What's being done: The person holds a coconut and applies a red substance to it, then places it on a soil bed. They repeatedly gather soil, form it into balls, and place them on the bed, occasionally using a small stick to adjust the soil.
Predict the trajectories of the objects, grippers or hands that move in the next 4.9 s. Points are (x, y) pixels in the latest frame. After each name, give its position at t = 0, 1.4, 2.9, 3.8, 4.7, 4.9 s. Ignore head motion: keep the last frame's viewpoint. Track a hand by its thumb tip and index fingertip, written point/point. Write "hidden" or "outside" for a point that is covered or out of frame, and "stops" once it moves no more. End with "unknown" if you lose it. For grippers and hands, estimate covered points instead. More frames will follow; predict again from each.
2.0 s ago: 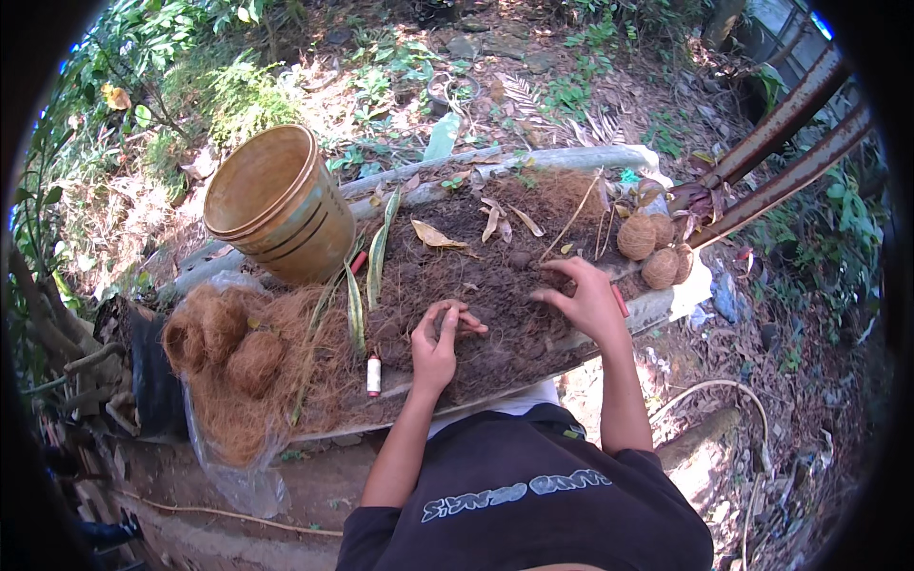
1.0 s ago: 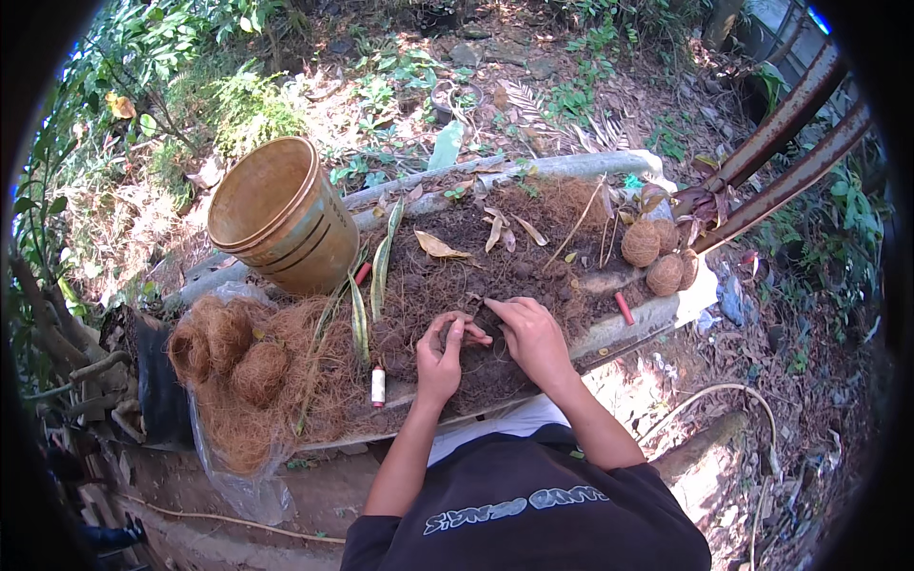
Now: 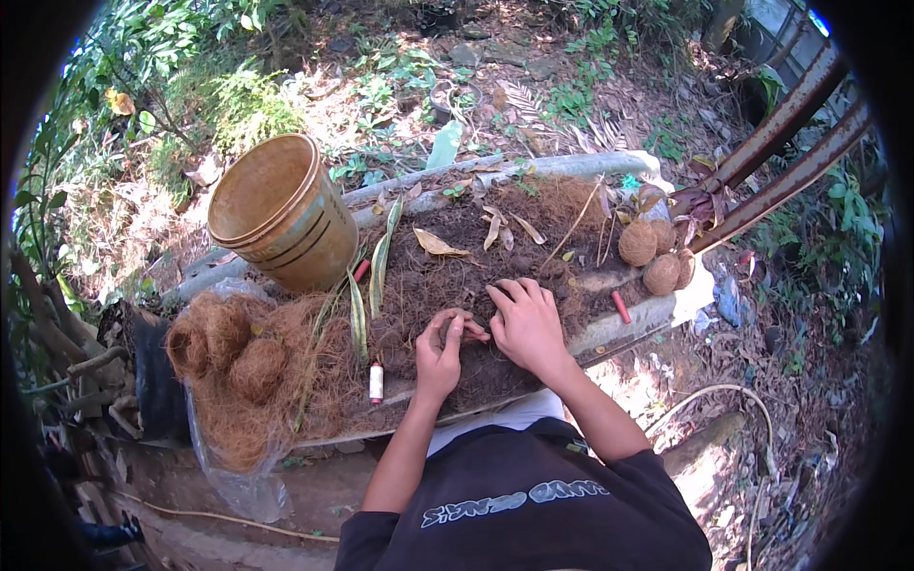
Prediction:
dark soil ball: (450, 331) (461, 313) (463, 325) (466, 337) (469, 341) (472, 345)
left hand: (459, 320)/(468, 319) (472, 305)/(469, 292) (444, 301)/(473, 310) (464, 308)/(475, 324) (455, 310)/(474, 323) (459, 314)/(476, 327)
right hand: (498, 318)/(495, 288) (492, 293)/(487, 286) (465, 328)/(459, 302) (598, 255)/(601, 242) (585, 257)/(601, 252) (581, 258)/(599, 256)

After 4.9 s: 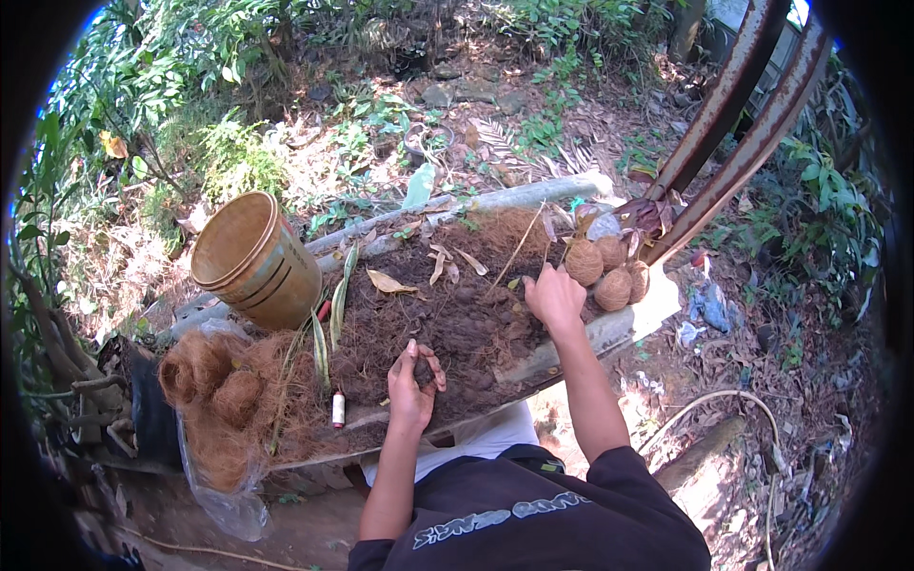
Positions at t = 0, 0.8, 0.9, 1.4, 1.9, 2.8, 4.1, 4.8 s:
dark soil ball: (423, 371) (423, 361) (423, 360) (426, 363) (430, 367) (432, 359) (422, 369) (412, 354)
thin plant cutting with yellowed leaves: (561, 247) (548, 234) (550, 234) (554, 224) (579, 204) (482, 259) (399, 313) (363, 321)
right hand: (530, 282)/(550, 278) (549, 269)/(552, 259) (547, 268)/(553, 258) (554, 256)/(564, 242) (576, 240)/(584, 226) (481, 312)/(477, 304) (411, 354)/(410, 349) (422, 374)/(412, 345)

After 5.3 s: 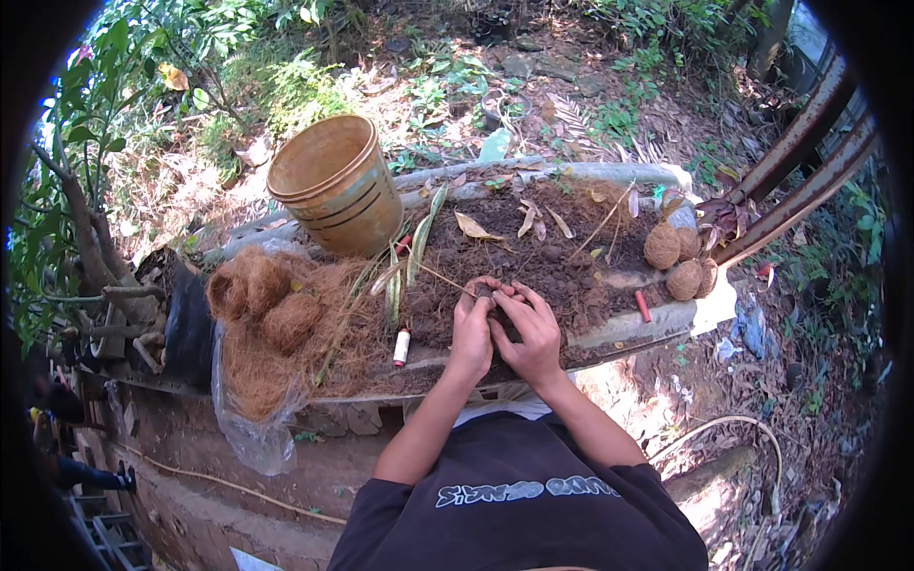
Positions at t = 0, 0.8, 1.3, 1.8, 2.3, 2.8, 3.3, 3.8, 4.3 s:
left hand: (489, 298)/(496, 284) (488, 293)/(491, 283) (495, 293)/(501, 289) (503, 296)/(506, 289) (483, 280)/(497, 281) (486, 288)/(494, 279) (485, 291)/(490, 285) (482, 286)/(495, 286) (483, 280)/(498, 283)
right hand: (494, 321)/(500, 296) (494, 315)/(497, 291) (499, 310)/(501, 269) (499, 308)/(496, 275) (501, 314)/(508, 278) (494, 318)/(498, 303) (497, 313)/(499, 301) (499, 309)/(500, 294) (493, 314)/(501, 268)

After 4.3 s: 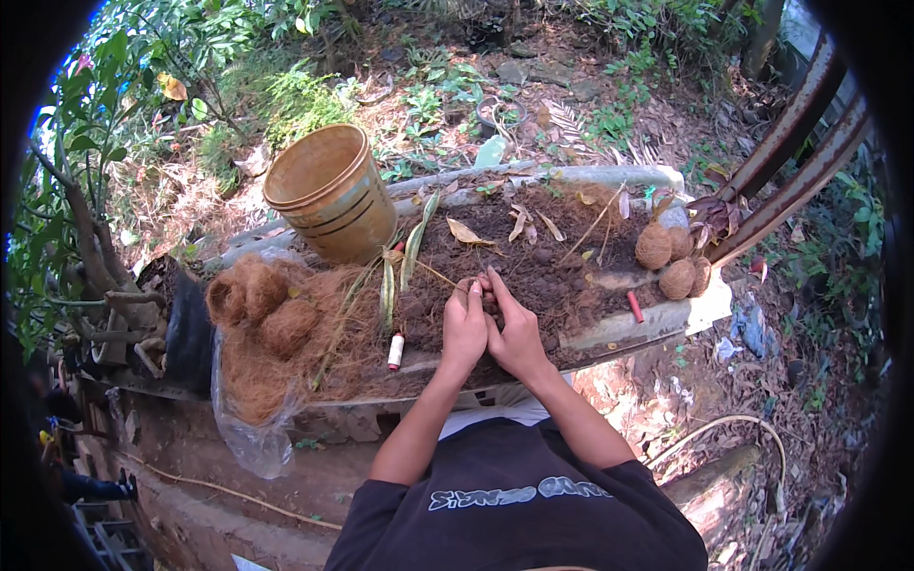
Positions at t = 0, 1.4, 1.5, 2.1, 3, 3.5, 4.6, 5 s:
dark soil ball: (484, 301) (459, 307) (460, 306) (463, 303) (471, 303) (476, 306) (478, 306) (467, 304)
thin plant cutting with yellowed leaves: (431, 270) (420, 278) (421, 277) (429, 262) (441, 261) (444, 264) (445, 256) (440, 261)
right hand: (486, 317)/(492, 272) (532, 280)/(533, 255) (543, 270)/(545, 248) (568, 264)/(572, 259) (529, 326)/(523, 318) (529, 322)/(535, 298) (516, 334)/(515, 329) (525, 306)/(524, 295)

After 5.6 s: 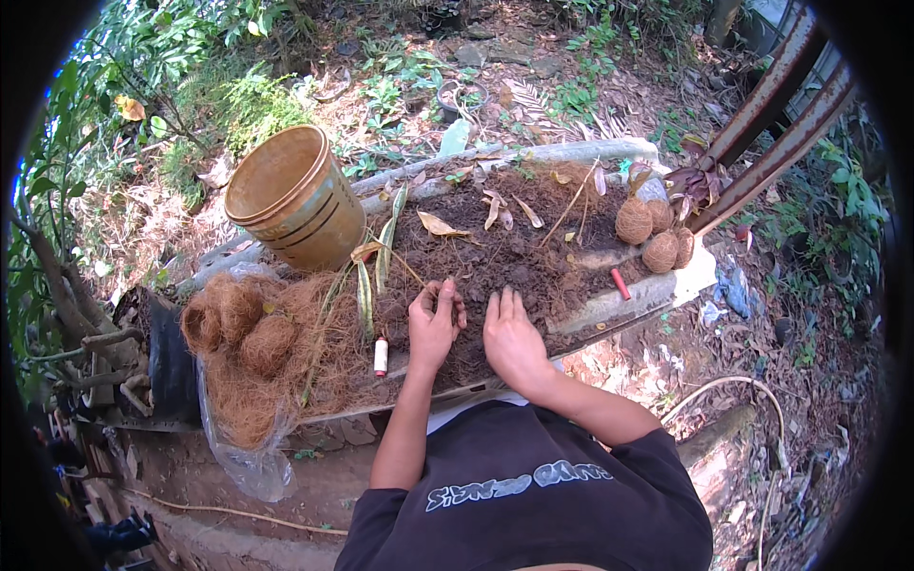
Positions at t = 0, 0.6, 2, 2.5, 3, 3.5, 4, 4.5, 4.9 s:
dark soil ball: (441, 304) (459, 314) (468, 303) (453, 301) (456, 306) (451, 309) (457, 311) (446, 299) (437, 296)
left hand: (450, 281)/(456, 299) (439, 287)/(463, 300) (450, 278)/(476, 279) (447, 274)/(459, 281) (460, 284)/(464, 284) (447, 283)/(462, 298) (436, 282)/(463, 292) (433, 263)/(451, 285) (426, 261)/(437, 288)
right hand: (497, 326)/(501, 295) (497, 337)/(496, 331) (482, 315)/(471, 296) (495, 306)/(492, 279) (493, 304)/(491, 291) (519, 279)/(518, 269) (469, 337)/(462, 317) (491, 303)/(485, 282) (492, 322)/(489, 311)

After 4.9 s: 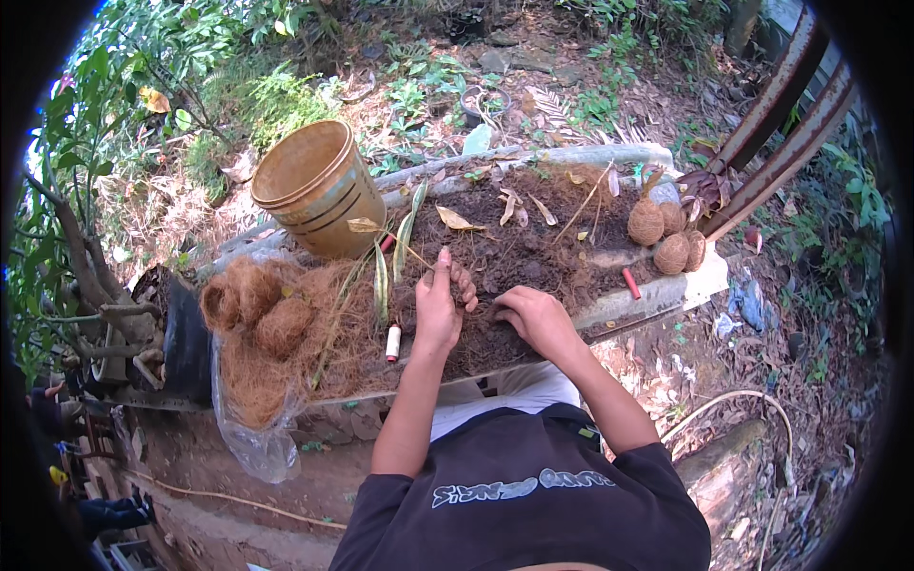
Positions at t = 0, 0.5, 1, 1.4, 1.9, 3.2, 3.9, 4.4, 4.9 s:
dark soil ball: (451, 285) (447, 288) (472, 290) (479, 289) stops
thin plant cutting with yellowed leaves: (410, 251) (405, 255) (427, 248) (431, 250) (432, 247) (438, 241) (442, 239) (432, 234) (463, 225)
left hand: (442, 251)/(451, 278) (433, 255)/(448, 281) (457, 263)/(480, 273) (465, 266)/(482, 273) (468, 263)/(488, 263) (474, 262)/(492, 278) (480, 263)/(498, 265) (466, 262)/(481, 260) (473, 256)/(490, 275)
right hand: (504, 315)/(501, 304) (525, 286)/(518, 270) (498, 289)/(494, 271) (499, 296)/(492, 278) (500, 292)/(495, 277) (482, 302)/(483, 261) (496, 311)/(489, 298) (487, 306)/(483, 284) (492, 308)/(488, 295)

